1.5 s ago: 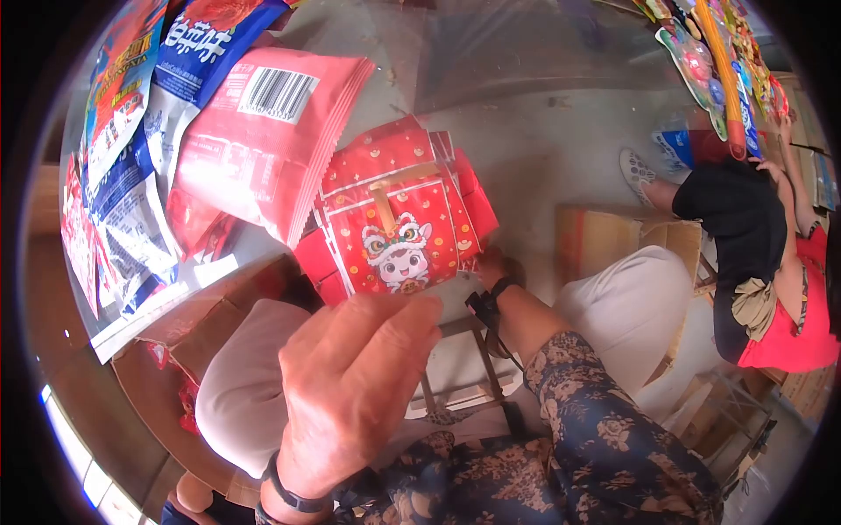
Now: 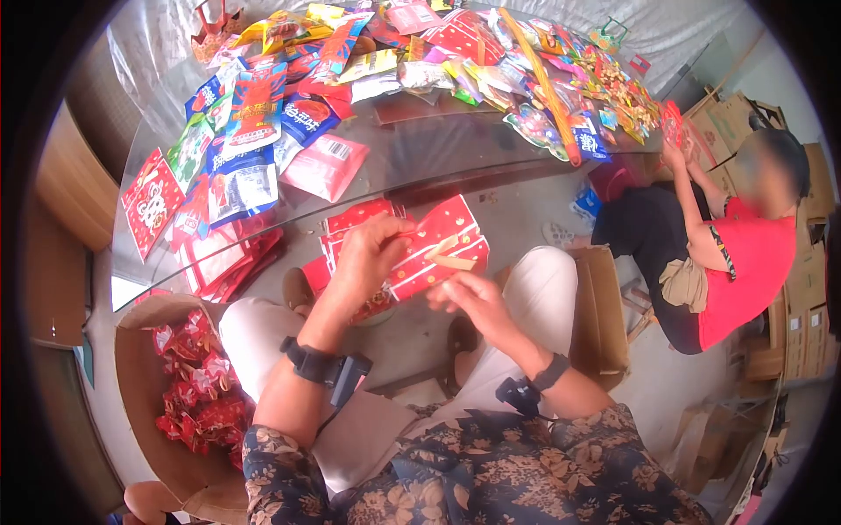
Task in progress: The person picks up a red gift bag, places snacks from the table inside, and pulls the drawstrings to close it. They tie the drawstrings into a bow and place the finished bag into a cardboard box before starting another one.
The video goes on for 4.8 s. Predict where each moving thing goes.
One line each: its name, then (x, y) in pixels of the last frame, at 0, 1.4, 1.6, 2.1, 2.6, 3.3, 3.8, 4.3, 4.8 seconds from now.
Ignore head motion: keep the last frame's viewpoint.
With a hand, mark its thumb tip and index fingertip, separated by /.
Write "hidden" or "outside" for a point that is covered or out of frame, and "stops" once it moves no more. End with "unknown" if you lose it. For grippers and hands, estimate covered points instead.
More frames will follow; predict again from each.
red drawstring gift bag: (431, 249) (436, 234) (438, 237) (447, 231) (432, 256) (425, 252) (434, 262) (430, 264) (410, 260)
left hand: (404, 244)/(410, 225) (417, 249)/(410, 245) (399, 244)/(394, 239) (404, 240)/(409, 220) (411, 288)/(425, 275) (430, 305)/(444, 292) (433, 315)/(443, 302) (405, 303)/(412, 290) (395, 293)/(395, 284)
right hand: (443, 288)/(439, 293) (456, 242)/(455, 241) (479, 229)/(482, 233) (475, 234)/(479, 241) (472, 244)/(480, 240) (451, 256)/(446, 260) (423, 279)/(420, 282) (444, 492)/(400, 491) unknown

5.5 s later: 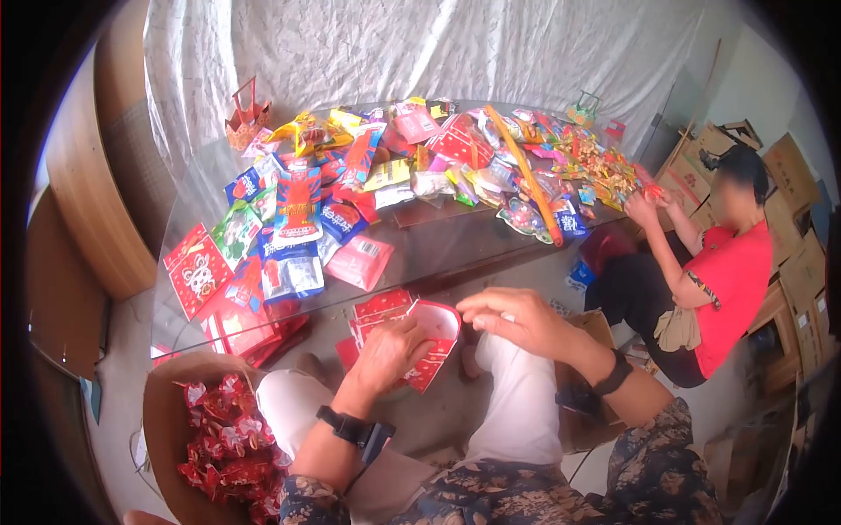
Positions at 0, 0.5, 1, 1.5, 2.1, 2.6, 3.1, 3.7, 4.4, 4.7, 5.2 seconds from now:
red drawstring gift bag: (430, 341) (429, 328) (426, 316) (429, 330) (426, 331) (428, 328) (424, 329) (414, 329) (409, 319) (409, 305) (408, 307)
white and red snack packet: (432, 184) (423, 178) (427, 199) (427, 199) (439, 223) (482, 210) (466, 280) (459, 345) (459, 345) (468, 334) (482, 316)
yellow snack packet: (388, 175) (388, 175) (386, 183) (387, 213) stops
left hand: (431, 344)/(421, 340) (431, 339)/(425, 335) (431, 331)/(422, 326) (434, 335)/(431, 329) (426, 334)/(423, 329) (432, 332)/(427, 327) (423, 333)/(418, 328) (414, 332)/(413, 327) (403, 334)/(402, 327) (401, 330)/(403, 320) (404, 328)/(405, 319)
right hand: (477, 320)/(464, 304) (415, 183)/(422, 169) (390, 183)/(398, 171) (402, 215)/(403, 199) (436, 220)/(439, 194) (482, 209)/(476, 203) (473, 281)/(465, 266) (451, 299)/(446, 294) (445, 383)/(454, 379) (433, 395)/(438, 386) (440, 381)/(447, 382)

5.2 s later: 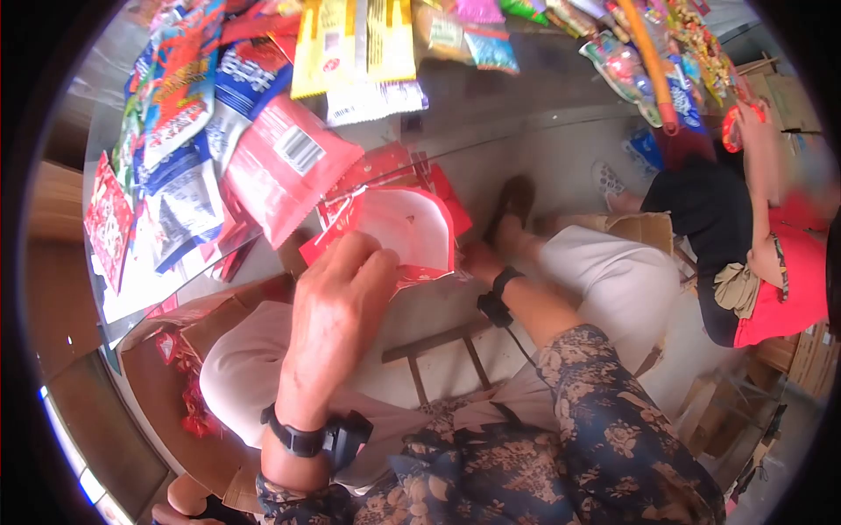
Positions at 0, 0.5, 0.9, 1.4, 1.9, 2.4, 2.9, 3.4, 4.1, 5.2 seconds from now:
red drawstring gift bag: (397, 234) (405, 289) (413, 286) (410, 294) (428, 288) (425, 286) (414, 294) (420, 284) (426, 278) (438, 293)
white and red snack packet: (549, 278) (584, 248) (540, 330) (455, 272) hidden hidden hidden hidden hidden hidden
small purple snack packet: (478, 9) (478, 9) (478, 9) (478, 9) (478, 9) (478, 9) (478, 9) outside (489, 127) (422, 248)
left hand: (389, 279)/(389, 266) (398, 320)/(397, 314) (395, 314)/(398, 310) (401, 319)/(416, 306) (403, 326)/(403, 323) (395, 344)/(397, 342) (387, 325)/(389, 326) (395, 318)/(400, 313) (399, 310)/(410, 297) (410, 318)/(417, 315)
right hand: (453, 261)/(462, 260) (605, 253)/(589, 244) (571, 348)/(550, 320) (476, 288)/(470, 260) (475, 240)/(481, 223) (471, 215)/(479, 214) (425, 80)/(430, 69) (475, 13)/outside (595, 143)/(581, 138) (591, 207)/(588, 196)

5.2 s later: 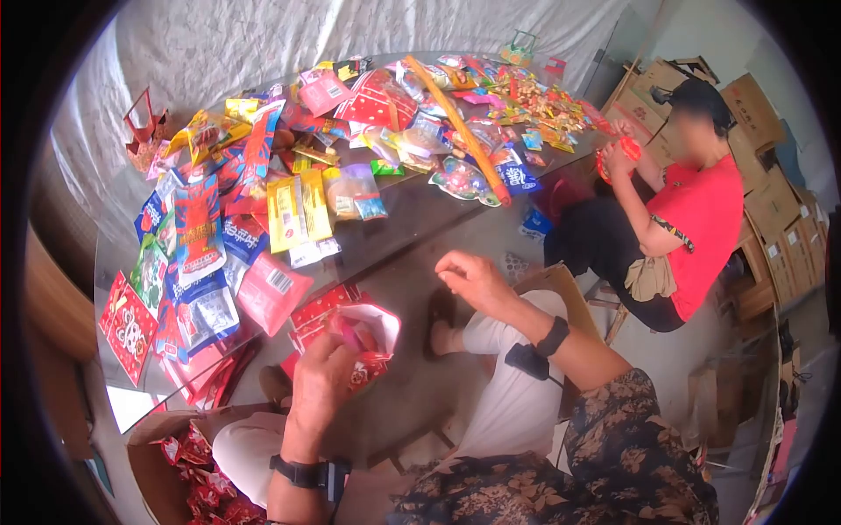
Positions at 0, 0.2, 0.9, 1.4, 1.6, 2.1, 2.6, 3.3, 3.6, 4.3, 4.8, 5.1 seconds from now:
red drawstring gift bag: (364, 341) (356, 344) (363, 331) (361, 329) (362, 329) (364, 335) (360, 358) (358, 344) (365, 345) (353, 350) (349, 339) (334, 345)
small purple snack packet: (360, 336) (339, 329) hidden hidden hidden hidden hidden hidden hidden hidden hidden hidden
small green snack packet: (386, 167) (386, 167) (386, 167) (381, 161) (386, 165) (388, 194) (362, 346) hidden hidden hidden hidden hidden
left hand: (353, 361)/(354, 355) (350, 354)/(350, 349) (353, 349)/(356, 338) (348, 354)/(354, 340) (350, 355)/(353, 343) (353, 358)/(352, 341) (352, 363)/(354, 353) (352, 363)/(351, 354) (359, 371)/(357, 359) (341, 356)/(340, 348) (342, 345)/(336, 338) (338, 349)/(330, 346)
right hand: (445, 275)/(442, 270) (454, 256)/(450, 249) (392, 175)/(379, 157) (384, 170)/(388, 150) (388, 177)/(389, 158) (383, 201)/(382, 188) (379, 343)/(368, 328) (384, 325)/(382, 309) (387, 323)/(388, 319) (397, 293)/(402, 306) (376, 346)/(369, 350) (364, 359)/(355, 351)

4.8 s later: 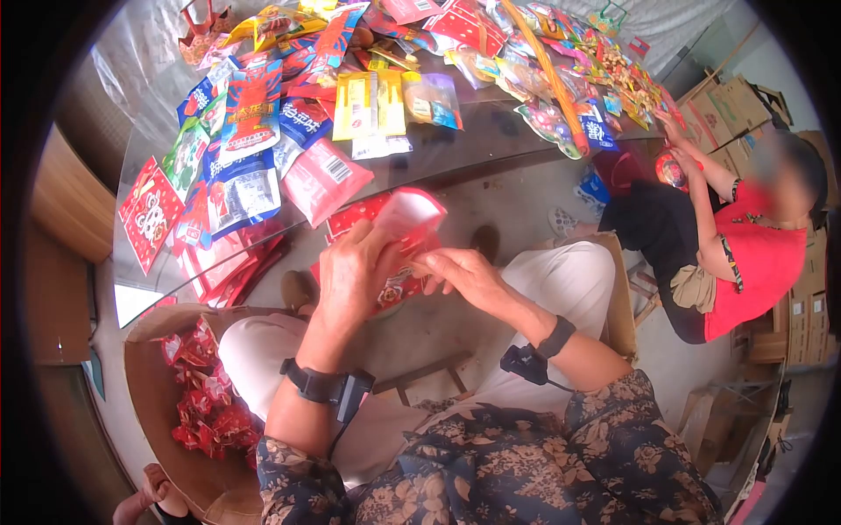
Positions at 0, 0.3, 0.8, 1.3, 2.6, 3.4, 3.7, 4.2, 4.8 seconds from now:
red drawstring gift bag: (402, 245) (383, 249) (387, 260) (392, 257) (386, 264) (386, 266) (386, 266) (385, 264) (387, 259)
left hand: (394, 249)/(389, 240) (389, 253)/(380, 247) (384, 261)/(377, 255) (397, 265)/(416, 271) (389, 249)/(404, 254) stops
right hand: (431, 258)/(419, 263) (412, 271)/(403, 261) (413, 269)/(402, 281) (418, 278)/(405, 295) (415, 269)/(416, 278) (415, 273)/(420, 282) (410, 277)/(415, 285) (415, 282)/(419, 288) (402, 282)/(405, 300)

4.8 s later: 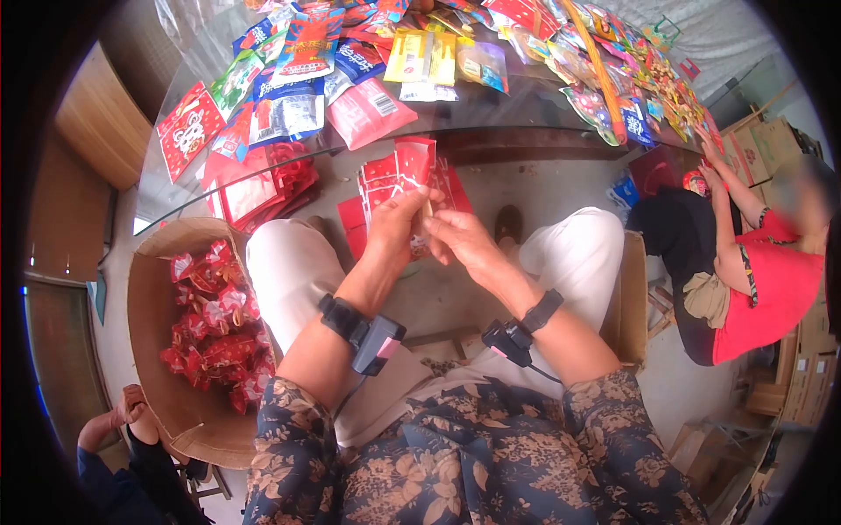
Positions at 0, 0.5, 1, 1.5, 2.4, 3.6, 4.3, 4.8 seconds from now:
red drawstring gift bag: (417, 194) (420, 203) (433, 209) (432, 221) (437, 216) (420, 211) (430, 212) (430, 200)
left hand: (420, 189)/(435, 198) (417, 196)/(428, 197) (429, 203)/(440, 208) (428, 209)/(439, 214) (431, 213)/(441, 220) (419, 191)/(425, 198) (422, 183)/(424, 189) (419, 177)/(418, 178)
right hand: (428, 217)/(428, 237) (427, 292)/(432, 295) (447, 224)/(445, 217) (426, 249)/(421, 260) (459, 182)/(466, 176) (437, 212)/(435, 222) (443, 188)/(442, 190) (460, 153)/(443, 161)

